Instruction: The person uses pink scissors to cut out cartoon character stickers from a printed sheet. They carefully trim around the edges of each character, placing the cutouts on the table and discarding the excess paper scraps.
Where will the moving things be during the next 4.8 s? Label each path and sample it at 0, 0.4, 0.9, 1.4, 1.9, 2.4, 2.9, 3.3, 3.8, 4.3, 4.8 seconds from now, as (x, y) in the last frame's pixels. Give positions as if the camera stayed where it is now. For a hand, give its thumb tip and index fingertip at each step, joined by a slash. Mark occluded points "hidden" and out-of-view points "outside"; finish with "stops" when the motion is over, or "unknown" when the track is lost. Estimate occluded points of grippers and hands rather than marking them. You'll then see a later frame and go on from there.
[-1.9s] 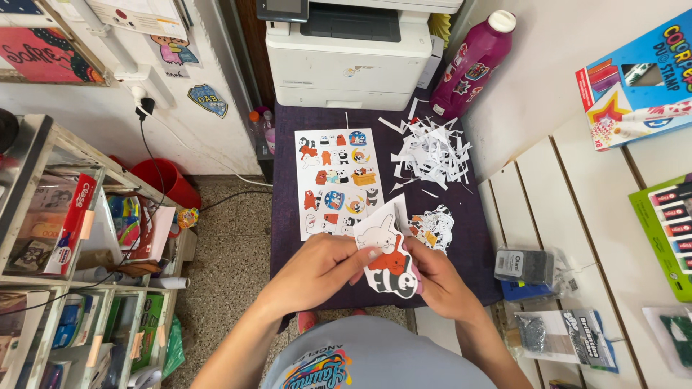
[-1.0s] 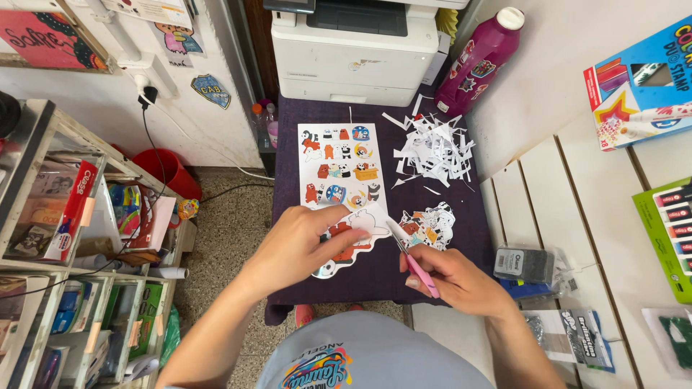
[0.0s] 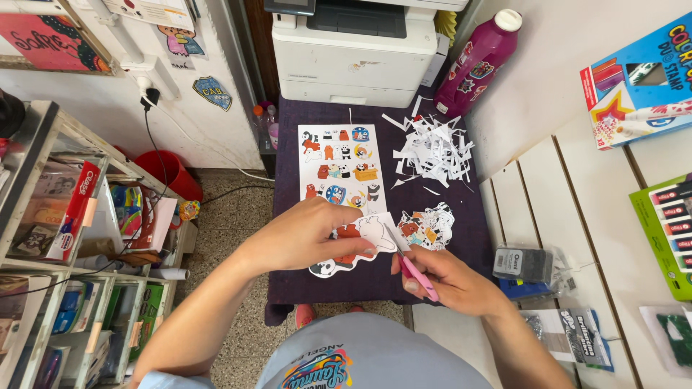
pink scissors: (411, 265) (408, 261) (405, 257) (418, 203) (422, 167) (419, 204) (452, 231) (451, 230) (449, 234) (446, 227) (440, 213)
stacked bears sticker: (351, 242) (353, 240) (353, 238) (386, 166) (379, 147) (390, 205) (420, 228) (420, 228) (420, 228) (420, 228) hidden
small sticker sheet piece with bears in sunglasses: hidden hidden hidden (338, 203) (338, 203) (338, 203) (326, 207) (315, 211) (319, 213) (316, 212) (402, 241)
left hand: (372, 244)/(339, 247) (373, 242)/(350, 250) (377, 241)/(347, 248) (379, 172)/(380, 168) (374, 152)/(370, 150) (387, 213)/(383, 209) (317, 226)/(274, 204) (309, 225)/(264, 209) (315, 232)/(278, 211) (291, 222)/(276, 207) (332, 232)/(309, 197)
right hand: (403, 281)/(399, 284) (402, 279)/(400, 282) (397, 273)/(392, 275) (407, 207)/(399, 204) (414, 164)/(416, 162) (407, 210)/(415, 200) (446, 242)/(454, 232) (447, 242)/(455, 231) (446, 248)/(452, 235) (442, 244)/(448, 229) (421, 224)/(425, 206)

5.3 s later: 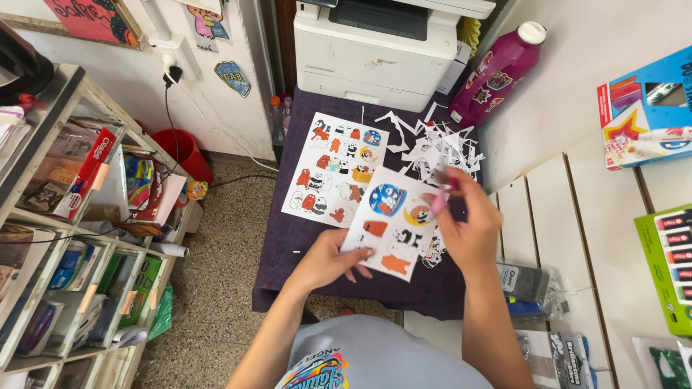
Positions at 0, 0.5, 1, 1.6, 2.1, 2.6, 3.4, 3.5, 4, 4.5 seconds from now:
pink scissors: (440, 198) (413, 257) (385, 260) (384, 262) (389, 260) (398, 266) (398, 282) (399, 284) (398, 288) (401, 301)
small sticker sheet piece with bears in sunglasses: (391, 223) (336, 151) (371, 161) (358, 169) (372, 180) (394, 189) (389, 224) (386, 224) (384, 233) (395, 242)
left hand: (371, 255)/(373, 250) (333, 205)/(333, 199) (366, 221)/(367, 224) (362, 225)/(363, 230) (373, 233)/(375, 234) (384, 244)/(380, 250) (366, 228)/(369, 221) (367, 226)/(370, 220) (366, 237)/(361, 215) (373, 242)/(374, 232)
right hand: (424, 194)/(441, 173) (403, 262)/(403, 244) (376, 269)/(370, 265) (375, 274)/(374, 271) (381, 268)/(378, 270) (389, 266)/(384, 261) (383, 291)/(384, 277) (387, 291)/(370, 279) (382, 295)/(377, 282) (395, 292)/(381, 271)

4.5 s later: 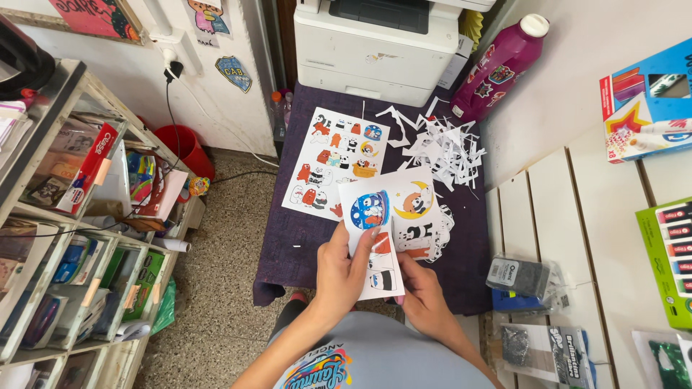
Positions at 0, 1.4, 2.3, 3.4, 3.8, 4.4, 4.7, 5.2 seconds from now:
pink scissors: (400, 294) hidden (362, 190) (384, 222) (379, 230) (397, 216) (401, 221) (385, 253)
small sticker sheet piece with bears in sunglasses: (387, 227) (359, 232) (327, 211) (347, 222) (343, 225) (348, 225) (345, 220) (338, 218)
sticker strip with moon and bears: hidden (383, 208) (354, 215) stops
left hand: (372, 235)/(373, 226) (362, 227)/(360, 230) (338, 217)/(325, 210) (352, 233)/(342, 217) (353, 242)/(350, 218) (361, 239)/(353, 220) (350, 220)/(346, 217) (339, 239)/(340, 187)
right hand: (394, 286)/(380, 264) (372, 238)/(363, 226) (349, 195)/(351, 190) (387, 235)/(391, 227) (372, 235)/(378, 237) (376, 227)/(413, 210) (389, 226)/(394, 204) (381, 269)/(378, 249)

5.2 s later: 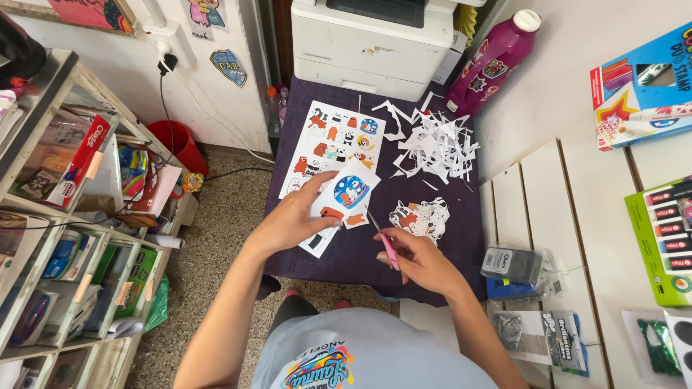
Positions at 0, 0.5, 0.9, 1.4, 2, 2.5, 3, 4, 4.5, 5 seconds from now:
pink scissors: (384, 241) (386, 240) (386, 237) (389, 235) (398, 217) (375, 215) (354, 223) (410, 225) (414, 214) (420, 208)
small sticker sheet piece with bears in sunglasses: (338, 205) (360, 204) (366, 202) (366, 201) (381, 188) (363, 189) (340, 206) (367, 187) (379, 195) (382, 185)
left hand: (339, 226)/(340, 175) (360, 221)/(369, 158) (364, 221)/(371, 158) (366, 220)/(371, 156) (358, 205)/(357, 154) (348, 198)/(343, 213) (328, 209)/(324, 225) (391, 202)/(381, 214) (402, 208)/(400, 225) (398, 199)/(387, 221)
right hand: (379, 257)/(376, 238) (380, 252)/(374, 236) (379, 252)/(372, 236) (383, 248)/(375, 234) (391, 227)/(386, 217) (368, 220)/(361, 214) (347, 226)/(343, 228) (397, 239)/(382, 222) (402, 228)/(392, 225) (411, 223)/(400, 224)

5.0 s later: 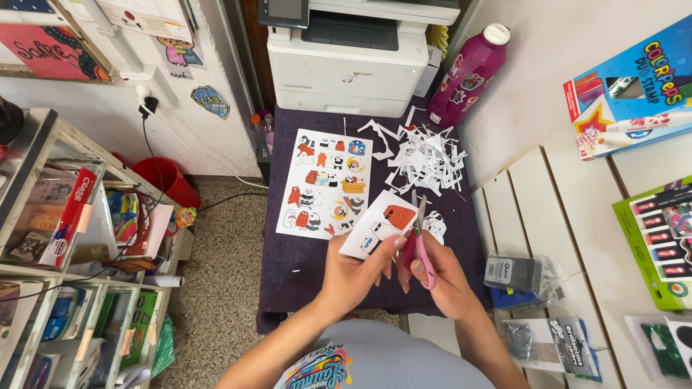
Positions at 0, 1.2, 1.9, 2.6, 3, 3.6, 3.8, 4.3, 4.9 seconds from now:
pink scissors: (419, 244) (431, 251) (426, 240) (421, 246) (415, 250) (417, 256) (420, 253) (412, 251) (404, 251)
small sticker sheet piece with bears in sunglasses: (379, 227) (390, 214) (393, 205) (388, 206) (388, 202) (400, 199) (399, 201) (397, 203) (393, 206)
left hand: (398, 240)/(389, 262) (397, 225)/(376, 246) (396, 213)/(382, 231) (391, 225)/(373, 252) (400, 232)/(393, 255) (384, 222)/(380, 244) (389, 227)/(382, 251) (381, 224)/(379, 242) (368, 221)/(363, 238)
right hand: (413, 263)/(402, 261) (426, 268)/(416, 262) (416, 253)/(407, 242) (413, 260)/(402, 253) (408, 262)/(397, 257) (411, 268)/(400, 263) (415, 268)/(395, 262) (408, 265)/(390, 259) (400, 266)/(392, 265)

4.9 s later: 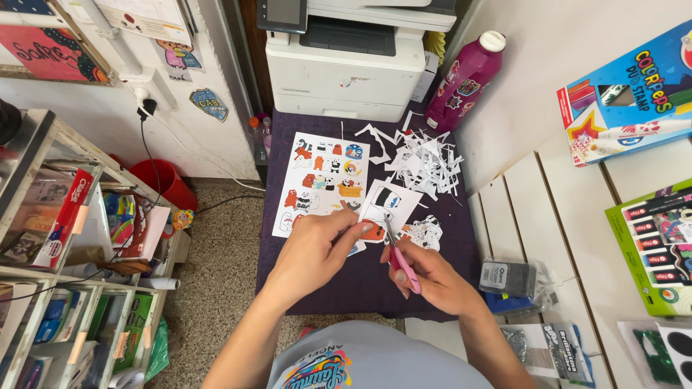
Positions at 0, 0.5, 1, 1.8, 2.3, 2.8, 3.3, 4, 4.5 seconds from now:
pink scissors: (398, 255) (403, 253) (404, 254) (411, 261) (411, 260) (409, 257) (407, 259) (415, 277) (420, 268)
small sticker sheet piece with bears in sunglasses: (387, 211) (381, 210) (376, 216) (381, 218) (388, 224) (387, 224) (383, 232) (393, 230) (395, 235)
left hand: (362, 225)/(357, 242) (377, 236)/(371, 255) (374, 228)/(372, 259) (370, 232)/(367, 259) (372, 238)/(369, 259) (372, 238)/(371, 257) (362, 237)/(356, 257) (381, 244)/(382, 268) (384, 246)/(383, 271)
right hand: (394, 270)/(386, 269) (401, 265)/(392, 273) (401, 267)/(390, 271) (405, 274)/(405, 280) (405, 272)/(397, 278) (405, 271)/(399, 279) (402, 275)/(400, 280) (401, 267)/(398, 277) (409, 269)/(405, 274)

